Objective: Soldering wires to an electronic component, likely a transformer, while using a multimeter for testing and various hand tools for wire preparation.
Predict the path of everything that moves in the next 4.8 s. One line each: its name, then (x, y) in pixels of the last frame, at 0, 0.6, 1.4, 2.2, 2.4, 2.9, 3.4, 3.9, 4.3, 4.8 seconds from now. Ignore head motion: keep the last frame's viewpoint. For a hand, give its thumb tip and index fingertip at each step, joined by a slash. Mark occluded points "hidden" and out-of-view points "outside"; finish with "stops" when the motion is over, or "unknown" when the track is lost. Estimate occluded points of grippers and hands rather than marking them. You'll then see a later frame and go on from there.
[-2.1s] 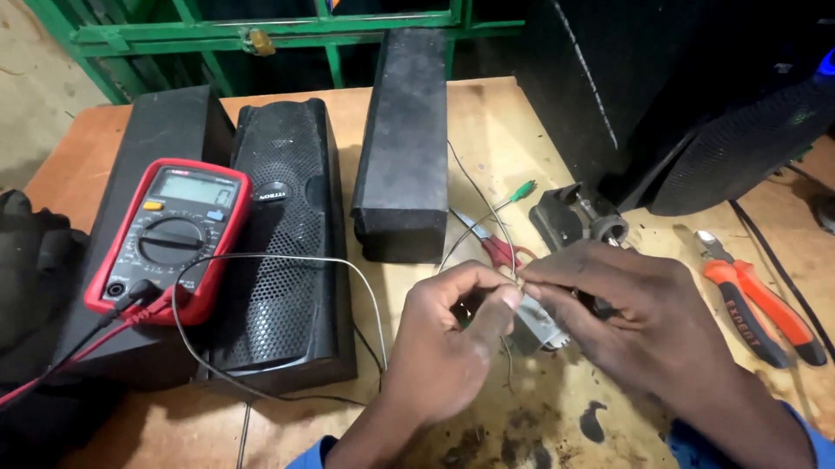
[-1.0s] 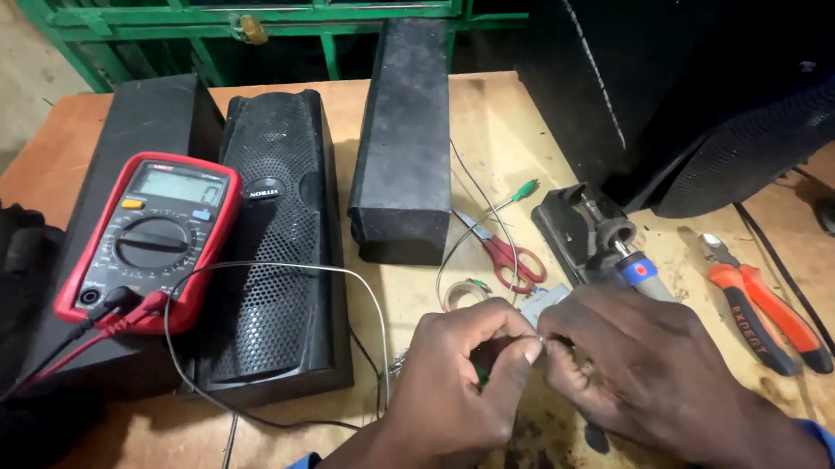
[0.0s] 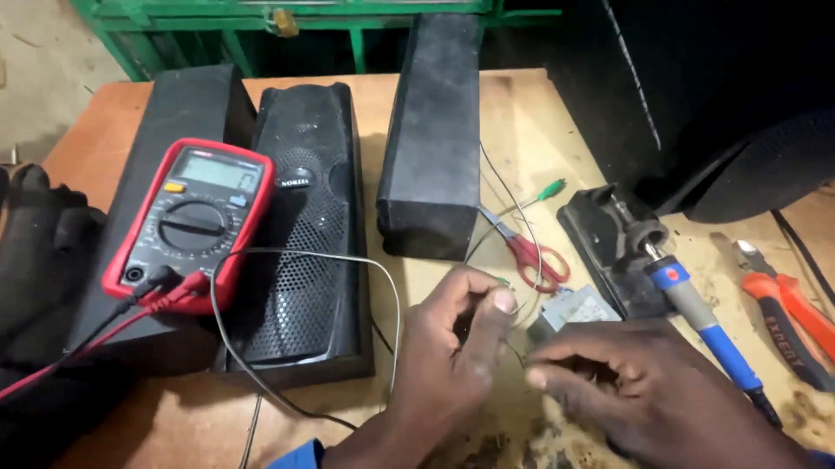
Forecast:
long speaker cable with green sleeve: (363, 259) (365, 259) (372, 262) (350, 276) (354, 269) (353, 266) (339, 258) (345, 260) stops
small green plug tip: (504, 281) (504, 281) (504, 281) (504, 281) (504, 281) (514, 304) (524, 327) (534, 350) stops
left hand: (505, 293)/(509, 311) (516, 305)/(510, 317) (545, 344)/(528, 371) (515, 345)/(511, 378) (494, 315)/(478, 355) (465, 317)/(470, 283) (473, 321)/(457, 267) (513, 347)/(520, 336) (516, 343)/(525, 349) (515, 354)/(524, 355)
right hand: (540, 382)/(523, 367) (548, 372)/(537, 372) (557, 348)/(580, 363) (748, 296)/(744, 286) (626, 268)/(631, 272) (504, 280)/(506, 282) (530, 284)/(514, 267) (549, 363)/(538, 319) (551, 367)/(535, 322) (559, 366)/(545, 324)

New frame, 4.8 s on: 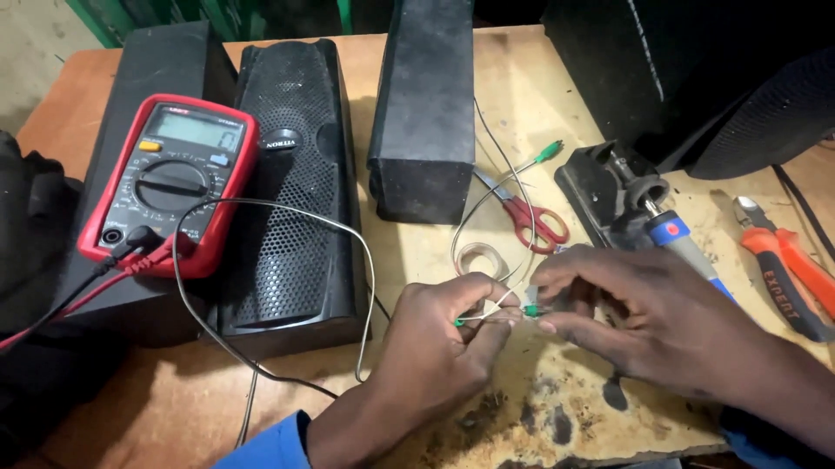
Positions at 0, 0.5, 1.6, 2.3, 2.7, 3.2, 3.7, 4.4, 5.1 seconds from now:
long speaker cable with green sleeve: (339, 225) (347, 228) (364, 227) (368, 228) (367, 226) (368, 225) (369, 225) (345, 192) (286, 178)
left hand: (510, 314)/(519, 315) (512, 337)/(503, 331) (514, 340)/(511, 328) (513, 332)/(508, 325) (510, 335)/(506, 324) (513, 334)/(507, 322) (515, 334)/(507, 318) (451, 268)/(474, 292) (402, 281)/(432, 293)
right hand: (553, 326)/(540, 286) (552, 314)/(559, 244) (552, 320)/(579, 254) (549, 314)/(576, 255) (549, 319)/(572, 245) (548, 320)/(573, 243) (549, 323)/(569, 244) (567, 317)/(565, 247) (515, 304)/(509, 271)

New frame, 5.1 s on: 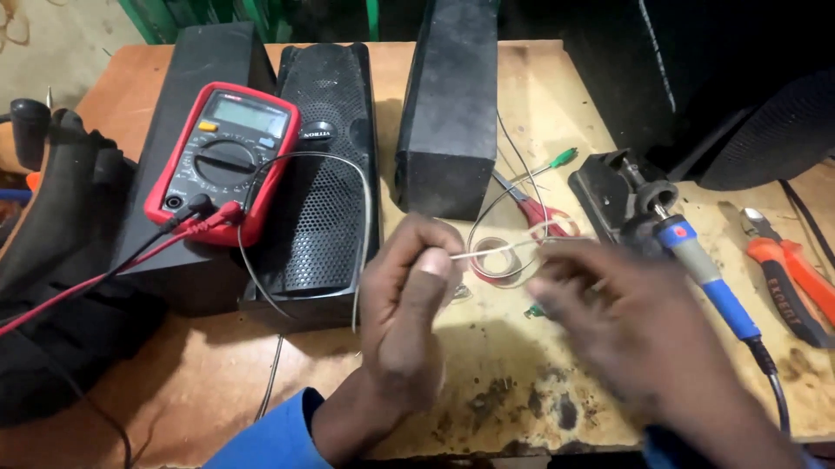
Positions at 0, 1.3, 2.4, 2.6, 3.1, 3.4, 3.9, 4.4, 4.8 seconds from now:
long speaker cable with green sleeve: (342, 159) (363, 185) (371, 187) (369, 187) (381, 199) (386, 199) (387, 196) (392, 198) (391, 202)
coil of solder wire: (459, 294) (614, 348) (546, 266) (543, 257) (556, 281) (558, 286) (553, 299) (562, 312) (565, 322)
left hand: (440, 256)/(464, 271) (485, 263)/(493, 265) (518, 263)/(500, 318) (521, 267)/(524, 306) (537, 296)/(535, 300) (539, 303)/(533, 305) (543, 307)/(533, 314) (552, 323)/(543, 328) (557, 331)/(552, 334)
right hand: (533, 296)/(527, 265) (594, 349)/(592, 345) (544, 291)/(541, 256) (544, 276)/(551, 266) (546, 270)/(542, 249) (553, 288)/(552, 246) (559, 312)/(571, 279) (555, 308)/(557, 301) (562, 301)/(566, 301)

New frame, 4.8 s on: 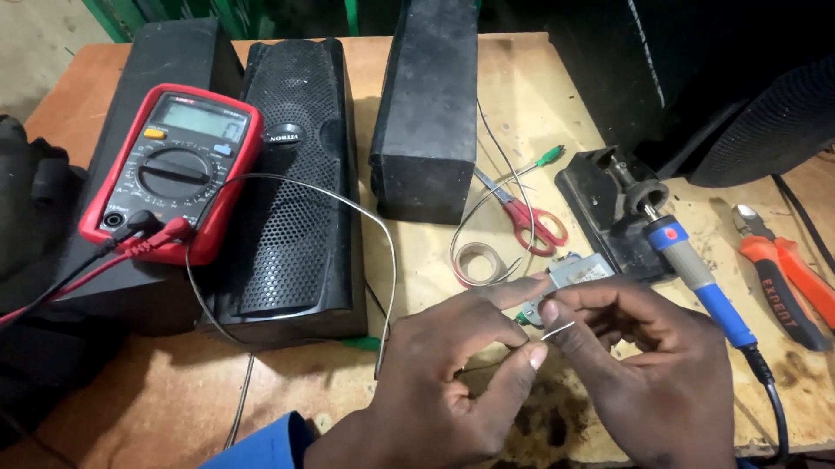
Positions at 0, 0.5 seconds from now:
coil of solder wire: (551, 334) (461, 351)
left hand: (541, 347)/(535, 350) (535, 337)/(514, 348)
right hand: (548, 309)/(553, 308) (713, 305)/(653, 293)

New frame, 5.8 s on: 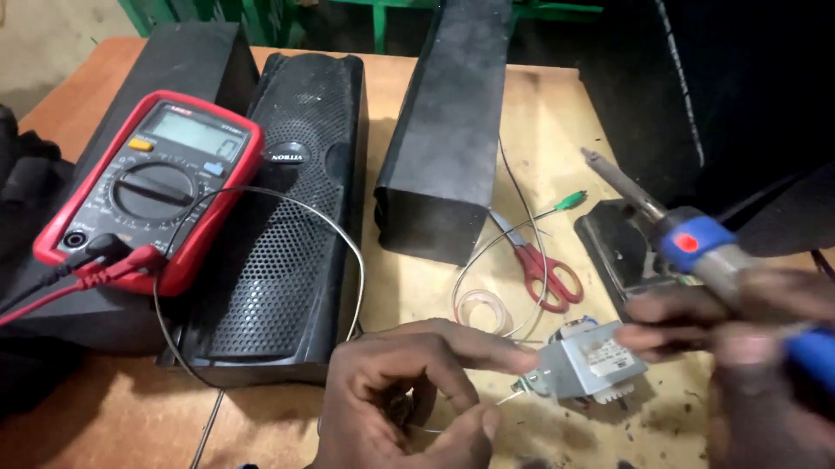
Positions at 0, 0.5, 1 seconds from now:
blue and grey soldering iron: (715, 264) (634, 294) (634, 297)
right hand: (757, 346)/(748, 270) (646, 397)/(634, 328) (582, 395)/(626, 329)

